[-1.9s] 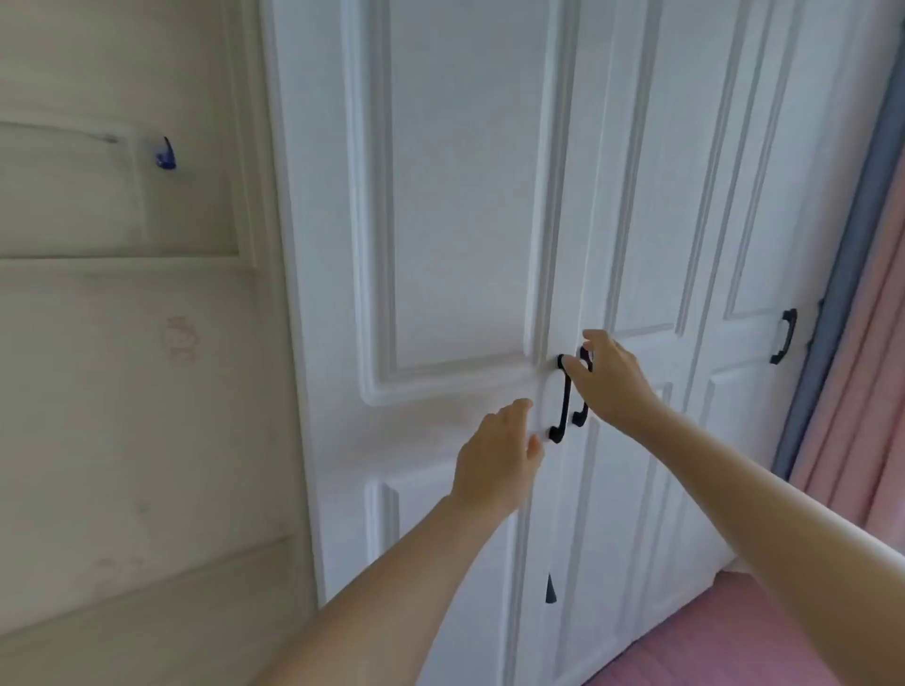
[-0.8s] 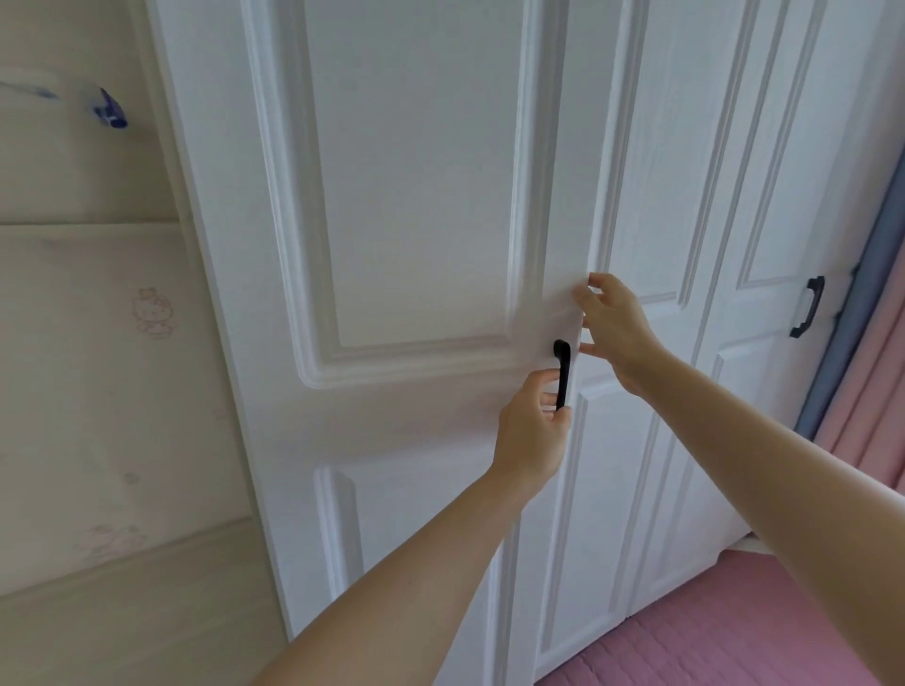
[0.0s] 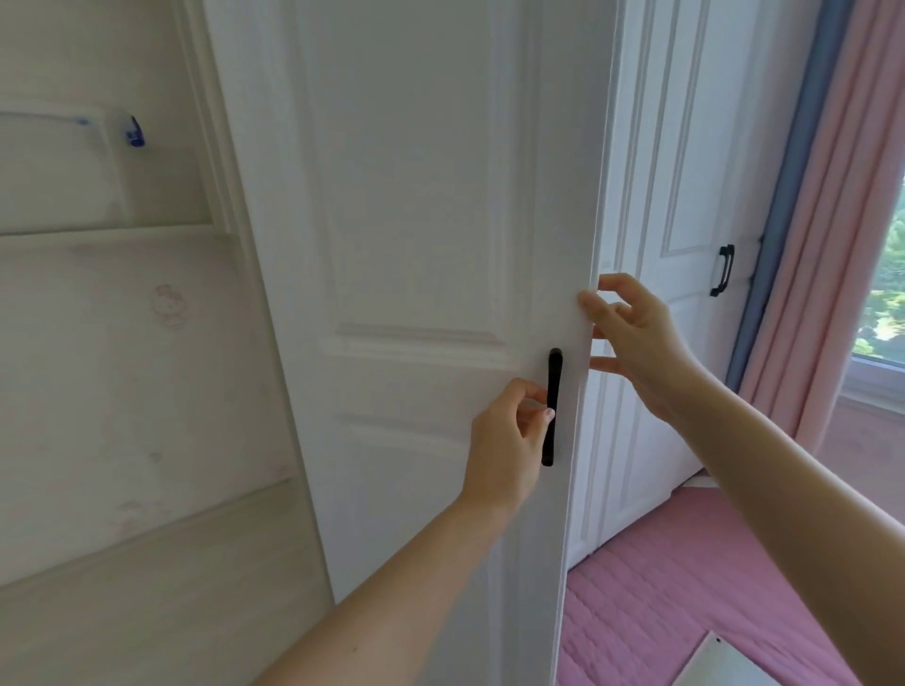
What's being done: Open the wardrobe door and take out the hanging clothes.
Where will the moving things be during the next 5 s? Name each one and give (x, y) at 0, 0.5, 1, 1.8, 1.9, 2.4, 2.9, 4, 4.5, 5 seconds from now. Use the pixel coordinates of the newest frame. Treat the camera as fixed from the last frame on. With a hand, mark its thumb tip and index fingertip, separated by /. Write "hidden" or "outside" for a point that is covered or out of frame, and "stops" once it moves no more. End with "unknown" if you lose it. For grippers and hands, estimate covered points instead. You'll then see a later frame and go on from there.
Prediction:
white wardrobe door: (431, 325) (393, 419) (314, 461) (279, 493) (288, 494) (257, 529) stops
white lettered T-shirt on pink hanger: hidden hidden hidden (450, 604) (450, 604) (450, 604) (450, 604) (420, 397) (424, 390) (415, 372)
black trousers on blue hanger: hidden hidden (403, 504) (403, 504) (403, 504) (403, 504) (403, 504) (419, 440) (426, 436) (417, 426)
left hand: (545, 407)/(551, 406) (526, 540)/(486, 514) (385, 650)/(317, 609) (308, 682)/(193, 635) (351, 664)/(283, 607) (462, 487)/(455, 455) (392, 355)/(390, 342) (388, 341)/(377, 339) (377, 338)/(381, 326) (368, 314)/(375, 302)
right hand: (580, 294)/(575, 293) (526, 374)/(522, 387) (342, 478)/(337, 396) (367, 478)/(342, 433) (417, 463)/(392, 429) (506, 428)/(487, 412) (451, 343)/(443, 332) (408, 326)/(403, 334) (418, 328)/(416, 330) (414, 307)/(413, 309)

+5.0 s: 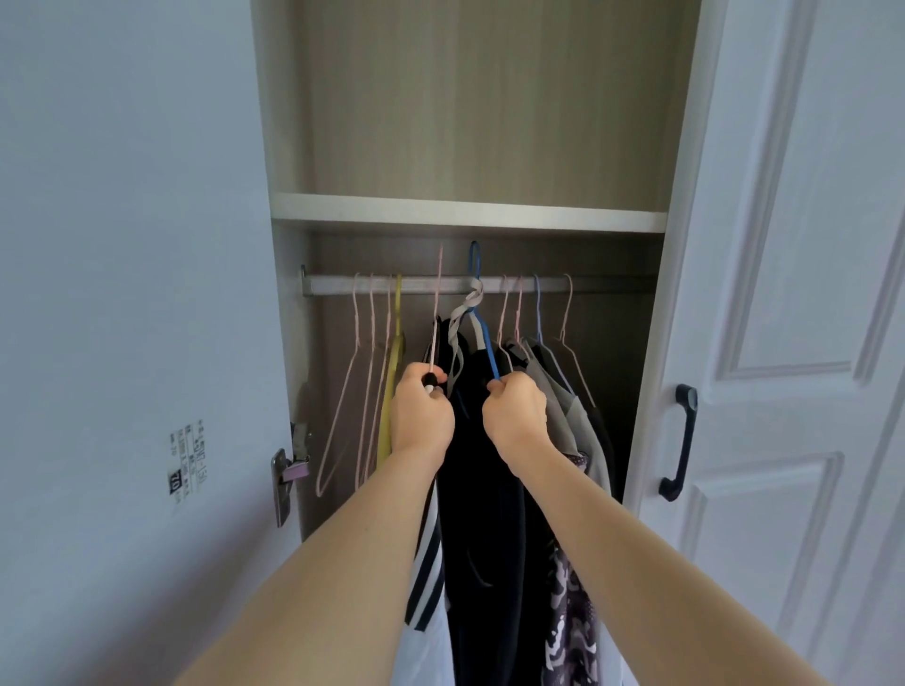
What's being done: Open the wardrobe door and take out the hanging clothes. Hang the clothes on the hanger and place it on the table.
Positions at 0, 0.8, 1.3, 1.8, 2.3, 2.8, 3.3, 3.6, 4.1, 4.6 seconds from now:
black trousers on blue hanger: (484, 545) (522, 652) outside outside outside hidden hidden hidden hidden hidden
left hand: (429, 390)/(443, 373) (460, 517)/(470, 509) outside unknown
right hand: (497, 388)/(496, 389) (548, 529)/(534, 542) outside unknown

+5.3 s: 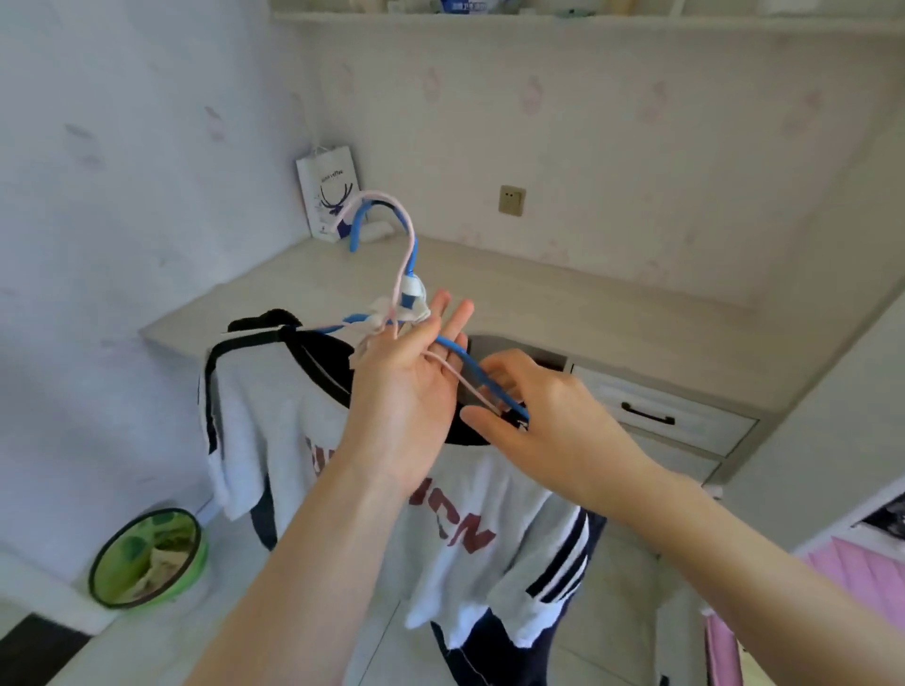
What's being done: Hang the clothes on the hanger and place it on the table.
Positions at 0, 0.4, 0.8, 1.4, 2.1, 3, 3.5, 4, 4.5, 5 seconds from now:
white lettered T-shirt on pink hanger: (424, 516) (341, 416) (351, 314) (363, 253) (288, 189) (307, 205) (323, 249) (322, 260) (325, 268) (317, 258)
black trousers on blue hanger: (502, 651) (191, 502) (272, 421) (318, 349) (224, 259) (254, 260) (255, 279) (257, 298) (258, 314) (251, 315)
left hand: (444, 315)/(438, 291) (369, 294)/(353, 258) (303, 232)/(321, 234) (284, 225)/(287, 237) (242, 145)/(237, 143) (266, 183)/(271, 175) (283, 238)/(283, 237) (279, 255)/(281, 255) (281, 263)/(284, 261) (286, 249)/(285, 242)
right hand: (465, 403)/(476, 370) (408, 319)/(413, 335) (395, 239)/(399, 254) (383, 199)/(389, 211) (333, 129)/(330, 135) (329, 175)/(327, 176) (341, 230)/(340, 233) (343, 242)/(337, 240) (343, 245)/(343, 247) (340, 238)/(340, 233)

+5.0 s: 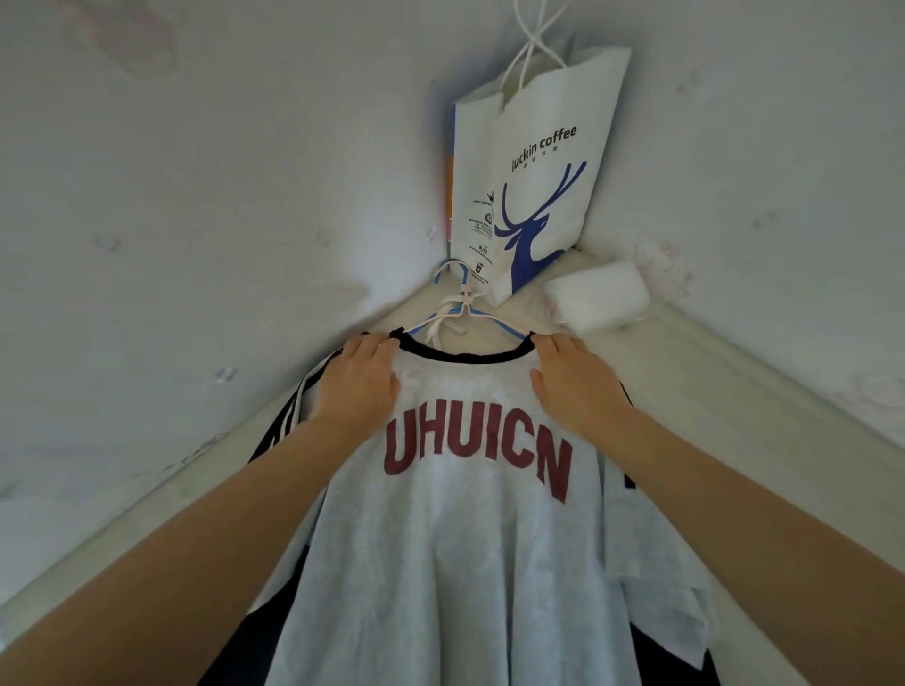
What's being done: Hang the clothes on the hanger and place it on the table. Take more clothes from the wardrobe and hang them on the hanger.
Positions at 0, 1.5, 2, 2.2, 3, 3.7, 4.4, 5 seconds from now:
white lettered T-shirt on pink hanger: (467, 516) outside outside hidden hidden hidden hidden hidden
black trousers on blue hanger: (254, 644) outside outside outside hidden hidden hidden hidden

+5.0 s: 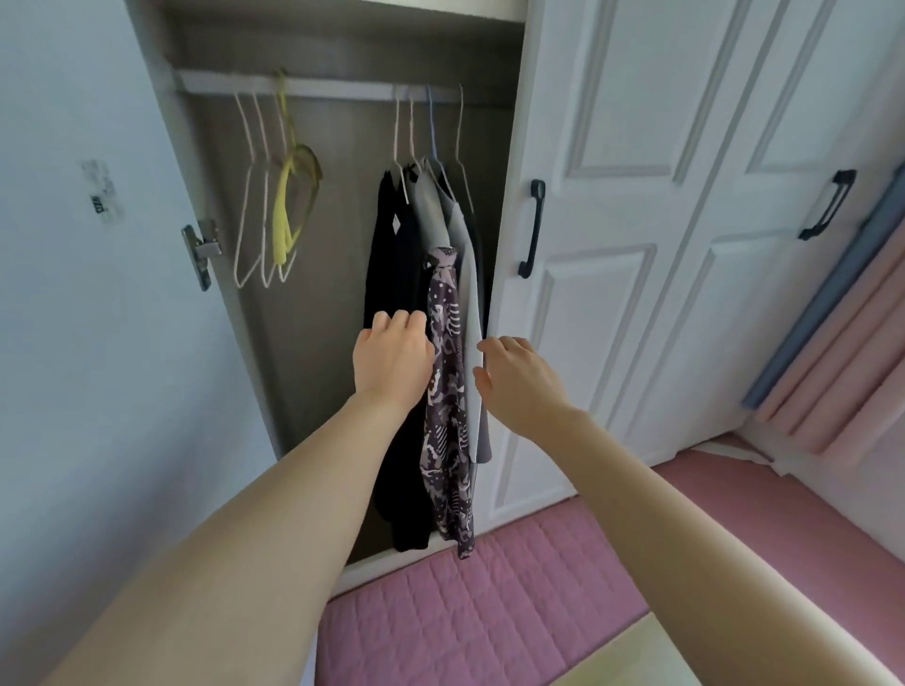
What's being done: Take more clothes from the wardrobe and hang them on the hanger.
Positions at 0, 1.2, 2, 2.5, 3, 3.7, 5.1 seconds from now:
black sweatshirt on pink hanger: (396, 410) (385, 288) (381, 257) (373, 284) (379, 390) outside hidden
gray patterned top on pink hanger: (445, 382) (445, 361) (435, 334) (430, 360) (455, 437) (543, 657) outside
left hand: (420, 335)/(417, 323) (386, 213)/(378, 194) (375, 152)/(379, 160) (360, 179)/(362, 191) (372, 251)/(379, 261) (446, 496)/(462, 464) unknown
right hand: (480, 363)/(485, 353) (428, 222)/(436, 209) (421, 186)/(419, 179) (419, 216)/(413, 208) (439, 298)/(435, 307) (524, 555)/(516, 554) unknown

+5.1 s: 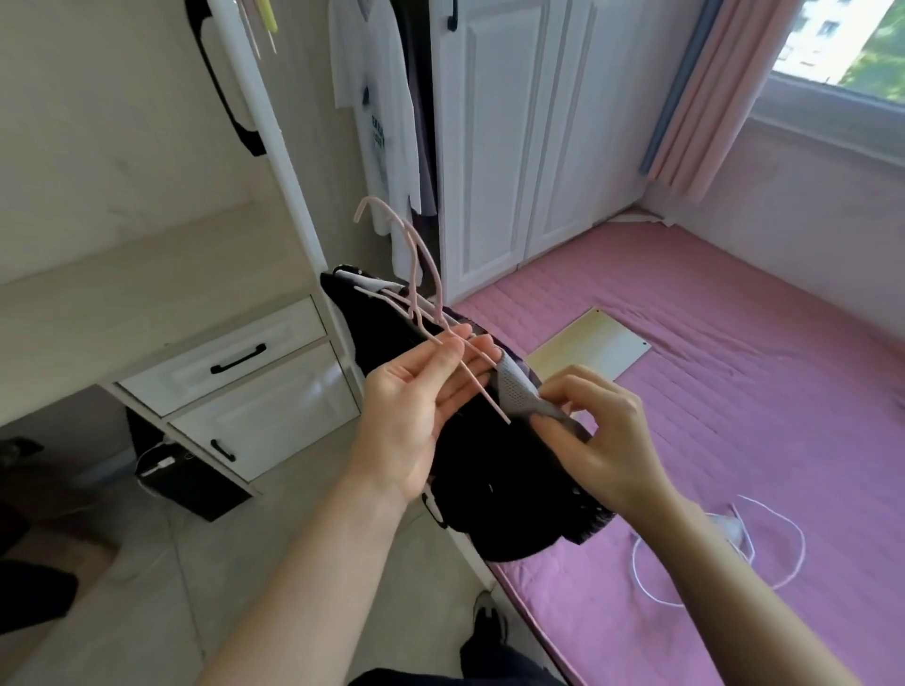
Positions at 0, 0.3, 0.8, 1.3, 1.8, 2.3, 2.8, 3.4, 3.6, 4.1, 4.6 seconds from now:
black sweatshirt on pink hanger: (481, 474) (468, 623) outside outside (222, 684) outside outside outside outside outside outside
gray patterned top on pink hanger: (544, 417) (552, 482) (397, 557) outside (442, 530) (463, 516) outside outside outside outside outside
left hand: (457, 341)/(475, 329) (442, 444)/(465, 412) (246, 521)/(279, 505) (87, 572)/(107, 547) outside (10, 618)/(90, 587) outside outside outside unknown
right hand: (536, 413)/(532, 406) (562, 491)/(556, 495) (413, 567)/(370, 491) (217, 573)/(271, 592) (241, 485)/(288, 478) (269, 470)/(284, 467) (116, 520)/(103, 516) outside outside outside outside

